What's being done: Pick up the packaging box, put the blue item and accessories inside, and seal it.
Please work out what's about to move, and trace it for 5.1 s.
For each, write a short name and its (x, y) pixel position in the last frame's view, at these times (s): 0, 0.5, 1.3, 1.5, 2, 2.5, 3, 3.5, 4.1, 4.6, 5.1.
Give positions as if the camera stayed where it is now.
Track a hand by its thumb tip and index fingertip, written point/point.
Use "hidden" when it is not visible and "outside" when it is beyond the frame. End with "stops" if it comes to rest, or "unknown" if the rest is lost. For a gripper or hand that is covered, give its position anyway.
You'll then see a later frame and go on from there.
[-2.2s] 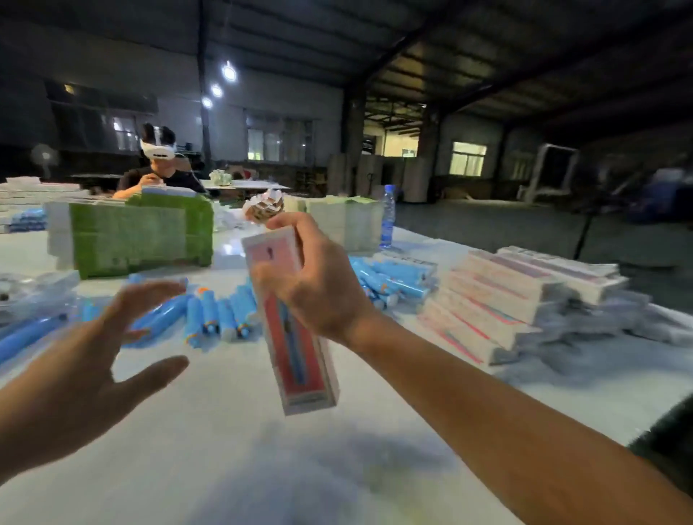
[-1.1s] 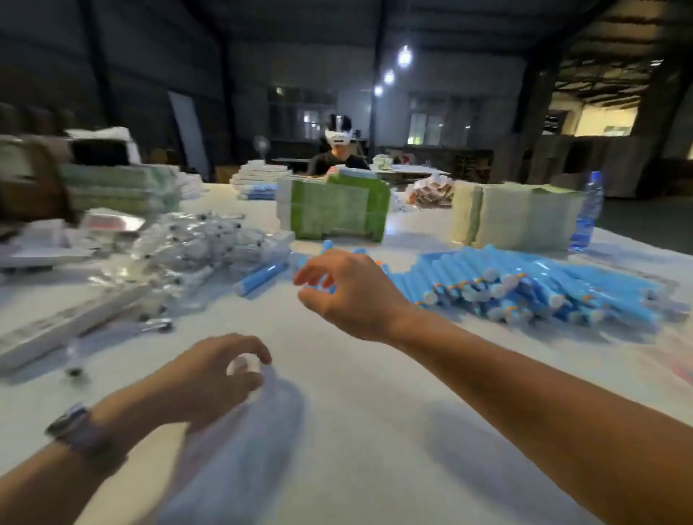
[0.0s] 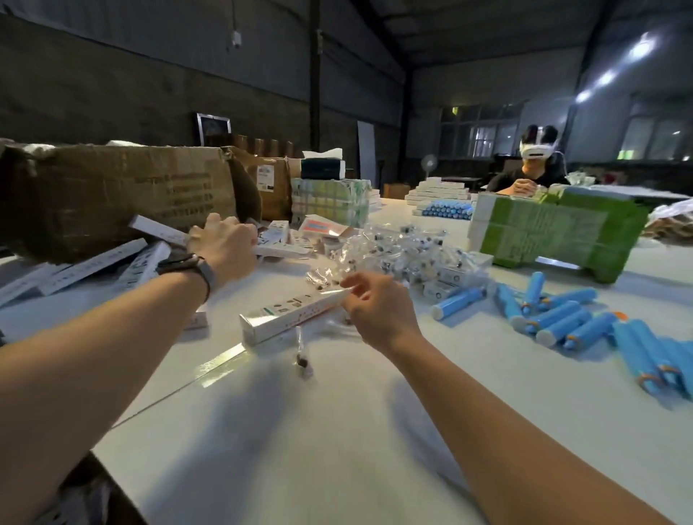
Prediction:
white and pink toothbrush box: (258, 250) (245, 240) (435, 297) (414, 291) (414, 291) (421, 288) (418, 311) (438, 331) (418, 328) (327, 256) (374, 281)
blue electric toothbrush handle: (458, 303) (458, 303) hidden hidden hidden (473, 301) (502, 212) (508, 167) (444, 229) hidden hidden
brush head in clear wrapper: hidden (357, 331) hidden hidden hidden hidden hidden hidden hidden (365, 327) (456, 222)
left hand: (249, 249)/(251, 235) (247, 284)/(250, 242) (452, 327)/(420, 288) (432, 324)/(392, 289) (442, 305)/(422, 279) (442, 294)/(433, 264) (424, 320)/(449, 284) (450, 332)/(467, 308) (431, 310)/(445, 293) (351, 256)/(338, 235) (395, 284)/(374, 253)
right hand: (347, 292)/(339, 283) (394, 290)/(384, 281) (413, 277)/(407, 265) (466, 244)/(414, 251) (439, 298)/(446, 307) (477, 325)/(482, 312) (508, 187)/(507, 177) (487, 157)/(580, 65) (425, 237)/(447, 223) (357, 339)/(355, 315) (468, 236)/(460, 214)

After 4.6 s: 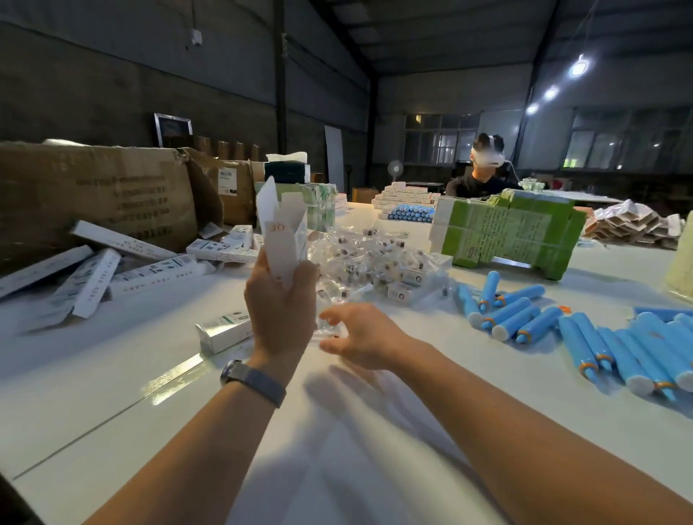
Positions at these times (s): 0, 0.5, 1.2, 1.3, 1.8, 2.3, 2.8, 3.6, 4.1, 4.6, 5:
white and pink toothbrush box: (285, 260) (331, 283) (355, 302) (361, 312) (379, 335) (390, 333) (393, 335) stops
brush head in clear wrapper: (328, 330) (409, 223) (383, 264) (380, 245) hidden hidden hidden hidden hidden hidden hidden
left hand: (310, 259)/(297, 238) (355, 286)/(332, 256) (380, 309)/(376, 276) (383, 310)/(388, 285) (395, 303)/(402, 298) (393, 290)/(382, 252) (374, 273)/(392, 263) (372, 274)/(384, 261) (380, 274)/(369, 240) (380, 274)/(386, 262) (377, 268)/(381, 261)
right hand: (320, 343)/(319, 319) (422, 237)/(414, 216) (374, 251)/(379, 239) (375, 248)/(376, 250) (384, 279)/(397, 243) (396, 275)/(398, 258) (400, 282)/(415, 258) (398, 272)/(405, 262) (399, 271)/(411, 236) (396, 268)/(395, 260) (392, 265)/(387, 261)

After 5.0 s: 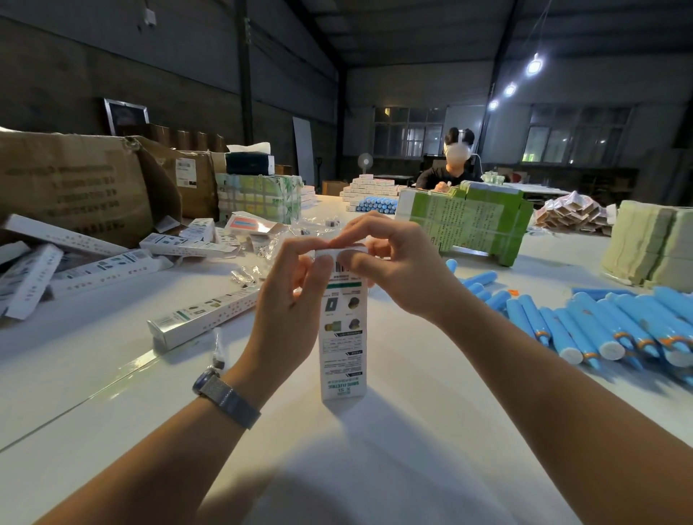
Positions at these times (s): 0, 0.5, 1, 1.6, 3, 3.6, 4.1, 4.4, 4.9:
right hand: (342, 253)/(336, 249) (346, 242)/(351, 251) (347, 242)/(350, 254) (345, 257)/(345, 252) unknown

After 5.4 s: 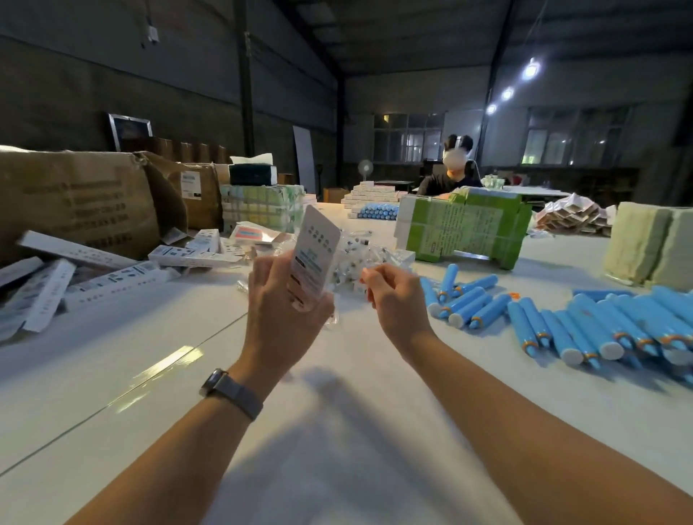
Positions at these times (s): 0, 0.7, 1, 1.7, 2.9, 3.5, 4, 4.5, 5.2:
white and pink toothbrush box: (311, 263) (430, 324) (461, 324) (445, 337) (451, 342) (431, 335) (336, 274) (225, 237) (425, 329)
blue electric toothbrush handle: (522, 327) (522, 327) (522, 327) (518, 313) (557, 180) hidden hidden hidden hidden
brush head in clear wrapper: (291, 363) (291, 363) (291, 363) (291, 363) (291, 363) (291, 363) hidden hidden (492, 192)
left hand: (322, 295)/(299, 257) (448, 348)/(449, 305) (452, 353)/(446, 305) (444, 329)/(446, 304) (452, 333)/(455, 314) (433, 322)/(437, 302) (345, 257)/(333, 251) (244, 237)/(219, 245) (433, 319)/(427, 307)
right hand: (365, 270)/(361, 288) (407, 291)/(427, 253) (511, 243)/(479, 251) (509, 341)/(490, 336) (593, 123)/(662, 80) (443, 255)/(445, 266) (424, 249)/(417, 244) (277, 352)/(277, 342) (476, 191)/(497, 154)

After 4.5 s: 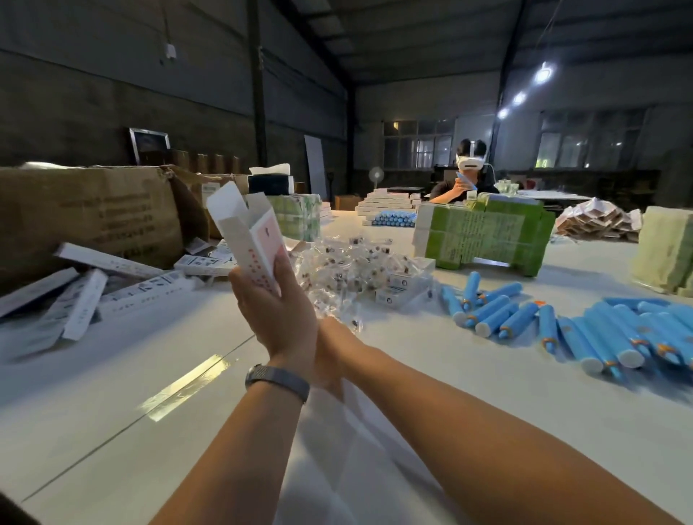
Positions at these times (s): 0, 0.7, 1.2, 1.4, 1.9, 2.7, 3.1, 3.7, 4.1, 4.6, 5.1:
white and pink toothbrush box: (260, 249) (455, 340) (452, 339) (453, 340) (443, 338) (445, 347) (446, 350) (446, 352) (445, 353) (452, 356) (459, 358)
brush head in clear wrapper: hidden (542, 206) (524, 221) (487, 248) hidden hidden hidden hidden hidden hidden hidden
left hand: (277, 248)/(251, 257) (468, 330)/(460, 318) (461, 336)/(452, 319) (460, 333)/(454, 313) (451, 328)/(444, 309) (420, 293)/(431, 268) (424, 292)/(438, 272) (420, 294)/(439, 273) (423, 291)/(440, 269) (429, 294)/(441, 279) (441, 283)/(447, 287)
right hand: (304, 361)/(304, 351) (513, 202)/(535, 165) (464, 243)/(475, 209) (455, 259)/(459, 243) (450, 275)/(440, 269) (457, 282)/(463, 262) (455, 283)/(454, 273) (454, 288)/(469, 268) (452, 285)/(452, 272) (451, 280)/(453, 281) (440, 281)/(449, 284)

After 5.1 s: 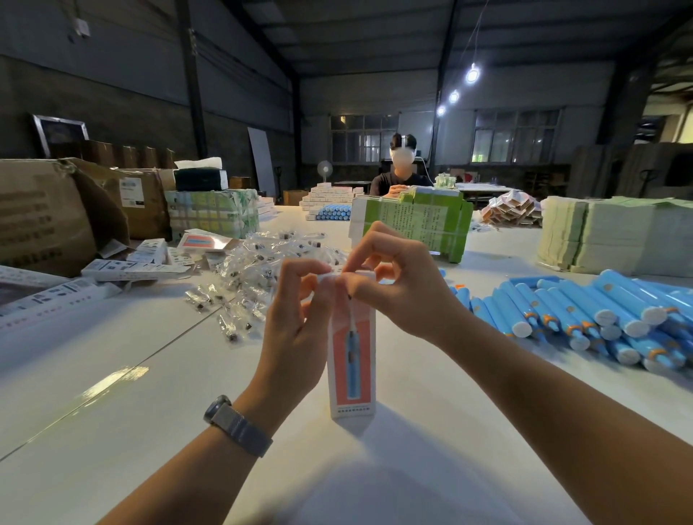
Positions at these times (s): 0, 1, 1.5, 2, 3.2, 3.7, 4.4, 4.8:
left hand: (333, 273)/(336, 278) (333, 285)/(335, 257) (331, 289)/(339, 262) (335, 285)/(337, 267) (332, 284)/(338, 275) (335, 282)/(338, 272) (338, 284)/(334, 279) (324, 280)/(325, 277)
right hand: (336, 272)/(345, 275) (341, 262)/(339, 266) (339, 267)/(345, 272) (349, 267)/(342, 269) (362, 269)/(351, 268) (367, 272)/(340, 266) (362, 269)/(342, 273) (359, 290)/(350, 267)

